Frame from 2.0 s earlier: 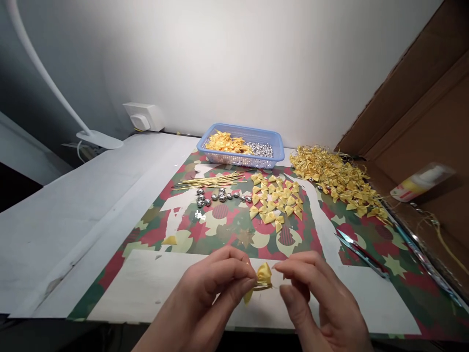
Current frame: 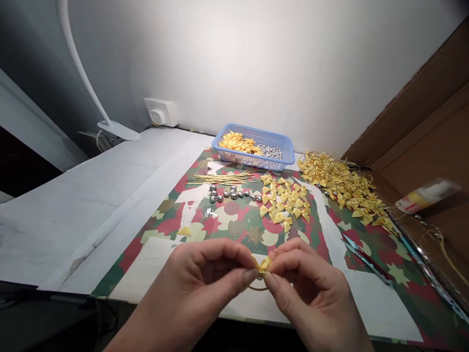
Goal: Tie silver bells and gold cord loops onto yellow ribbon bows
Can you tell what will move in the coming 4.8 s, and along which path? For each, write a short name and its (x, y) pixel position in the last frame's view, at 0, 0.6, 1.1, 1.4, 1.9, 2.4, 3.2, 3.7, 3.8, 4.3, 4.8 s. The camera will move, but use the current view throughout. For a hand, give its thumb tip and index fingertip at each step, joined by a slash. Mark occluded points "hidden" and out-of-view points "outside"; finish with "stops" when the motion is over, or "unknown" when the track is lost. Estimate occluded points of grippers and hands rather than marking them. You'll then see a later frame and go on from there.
yellow ribbon bow with silver bell: (263, 266) (262, 275) (260, 268) (262, 267) (259, 262) (260, 263) (264, 270) (267, 270) (266, 272) (266, 279) (266, 280)
gold cord loop: (258, 286) (260, 290) (257, 287) (257, 275) (255, 271) (254, 275) (255, 283) (257, 283) (256, 285) (254, 292) (254, 292)
thin sewing needle with thread: hidden hidden (268, 299) (265, 279) (267, 273) (266, 272) (271, 281) (275, 278) (275, 279) (275, 285) (278, 288)
left hand: (263, 273)/(260, 277) (259, 272)/(260, 285) (259, 264)/(252, 266) (263, 265)/(256, 271) (257, 258)/(254, 265) (260, 259)/(256, 266) (265, 272)/(258, 275) (266, 275)/(260, 276) (267, 278)/(261, 276) (267, 277)/(261, 283) (266, 275)/(262, 282)
right hand: (267, 276)/(267, 284) (279, 213)/(248, 196) (280, 304)/(265, 317) (278, 284)/(269, 282) (281, 289)/(270, 278) (283, 287)/(270, 278) (283, 286)/(270, 282) (286, 284)/(273, 283) (286, 283)/(275, 283) (283, 283)/(275, 293) (281, 282)/(279, 295)

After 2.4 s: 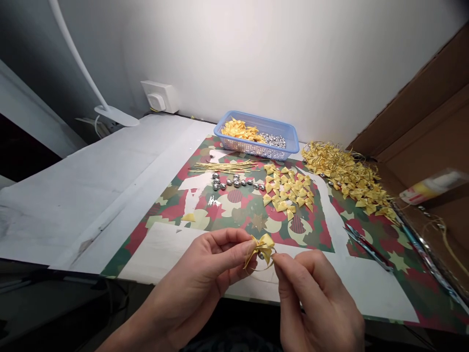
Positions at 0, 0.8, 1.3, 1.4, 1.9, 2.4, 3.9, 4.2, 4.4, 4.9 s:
yellow ribbon bow with silver bell: (264, 246) (268, 254) (269, 254) (269, 255) (267, 262) (267, 263) (261, 254) (259, 251) (257, 254) (250, 266)
gold cord loop: (258, 257) (259, 265) (260, 266) (260, 267) (258, 273) (259, 273) (259, 278) (257, 275) (253, 273) (247, 281)
thin sewing needle with thread: (270, 255) (274, 264) (278, 262) (278, 263) (277, 268) (281, 270) hidden hidden hidden hidden
left hand: (264, 243)/(260, 249) (269, 255)/(262, 258) (270, 258)/(264, 259) (271, 261)/(264, 259) (271, 260)/(265, 265) (270, 258)/(266, 264) (265, 252)/(255, 255) (261, 249)/(253, 253) (258, 251)/(255, 256) (256, 260)/(255, 268)
right hand: (286, 270)/(273, 261) (286, 269)/(273, 265) (288, 267)/(276, 266) (289, 266)/(278, 266) (285, 266)/(278, 275) (284, 266)/(282, 277) unknown

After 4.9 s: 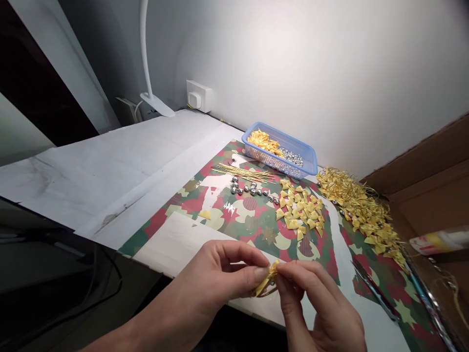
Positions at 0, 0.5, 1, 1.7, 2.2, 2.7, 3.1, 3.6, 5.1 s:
yellow ribbon bow with silver bell: (270, 274) (268, 272) (265, 274) (265, 281) (260, 251) stops
gold cord loop: (266, 288) (266, 286) (267, 289) (254, 309) (284, 274) (264, 272) (261, 282) (263, 290) (263, 295)
left hand: (277, 270)/(274, 277) (273, 263)/(272, 277) (272, 253)/(272, 275) (272, 265)/(271, 279) (268, 268)/(271, 260) (250, 266)/(234, 295) (250, 274)/(226, 307) (269, 295)/(261, 309) (257, 302)/(252, 320)
right hand: (282, 275)/(275, 275) (286, 277)/(273, 272) (289, 279)/(276, 274) (287, 279)/(273, 282) (313, 260)/(309, 257) (295, 267)/(290, 255) (274, 274)/(270, 270) (277, 291)/(274, 291) (277, 297)/(267, 286)

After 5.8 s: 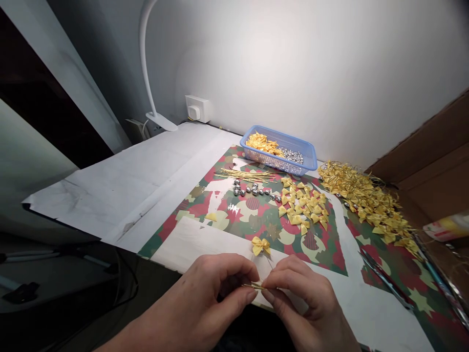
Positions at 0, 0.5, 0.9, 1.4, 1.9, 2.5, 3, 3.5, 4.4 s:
yellow ribbon bow with silver bell: (261, 246) (261, 246) (261, 246) (261, 246) (261, 246) (261, 246) (261, 246) (269, 248) (296, 255)
gold cord loop: (257, 286) (256, 289) (264, 284) (263, 286) (263, 285) (269, 274) (321, 258) (380, 295) (288, 291)
left hand: (258, 289)/(260, 303) (254, 293)/(257, 308) (259, 284)/(261, 306) (256, 283)/(260, 307) (256, 280)/(260, 309) (251, 244)/(257, 243) (260, 250)/(268, 246) (259, 244)/(271, 244) (275, 261)/(292, 273)
right hand: (270, 291)/(265, 301) (270, 289)/(265, 306) (273, 297)/(264, 283) (271, 293)/(263, 292) (273, 285)/(264, 291) (285, 277)/(284, 295) (333, 267)/(330, 277) (397, 288)/(390, 301) (301, 296)/(296, 319)

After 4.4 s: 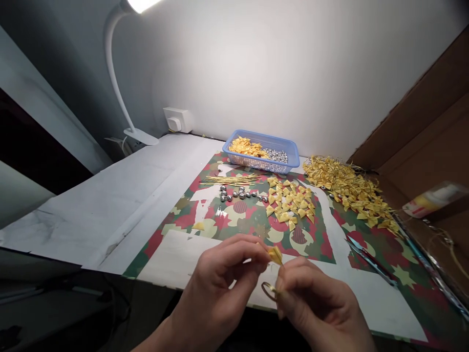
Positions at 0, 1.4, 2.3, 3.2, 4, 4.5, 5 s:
yellow ribbon bow with silver bell: (274, 255) (262, 274) (269, 265) (269, 276) (264, 261) (251, 237) (259, 250)
gold cord loop: (269, 290) (260, 284) (266, 287) (267, 294) (264, 280) (245, 253) (256, 265)
thin sewing needle with thread: hidden hidden hidden (319, 235) (305, 285) (295, 318) (256, 277)
left hand: (259, 263)/(274, 272) (260, 285)/(270, 284) (258, 273)/(266, 283) (265, 276)/(262, 283) (266, 261)/(257, 263) (250, 238)/(242, 241) (259, 248)/(253, 252)
right hand: (279, 293)/(278, 317) (290, 282)/(273, 276) (285, 278)/(269, 271) (327, 209)/(324, 204) unknown

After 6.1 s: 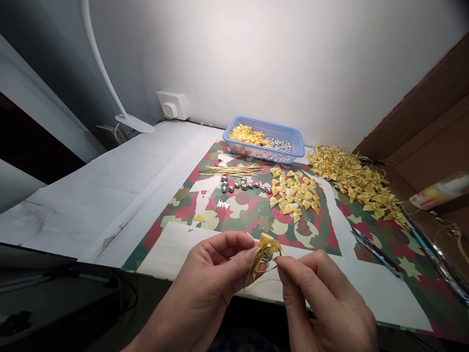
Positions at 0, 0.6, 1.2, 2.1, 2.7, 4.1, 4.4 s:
yellow ribbon bow with silver bell: (267, 248) (264, 255) (265, 256) (268, 260) (265, 253) (264, 254) (274, 258)
gold cord loop: (262, 261) (257, 269) (257, 269) (262, 271) (263, 277) (258, 272) (264, 276)
left hand: (264, 249)/(257, 250) (265, 251)/(255, 254) (265, 249)/(252, 252) (269, 256)/(257, 260) (264, 257)/(262, 255) (258, 250)/(252, 246) (267, 255)/(268, 247)
right hand: (290, 274)/(278, 266) (286, 273)/(275, 268) (283, 272)/(273, 270) (279, 264)/(274, 265) (280, 255)/(264, 254) (304, 260)/(293, 267) (277, 263)/(271, 282)

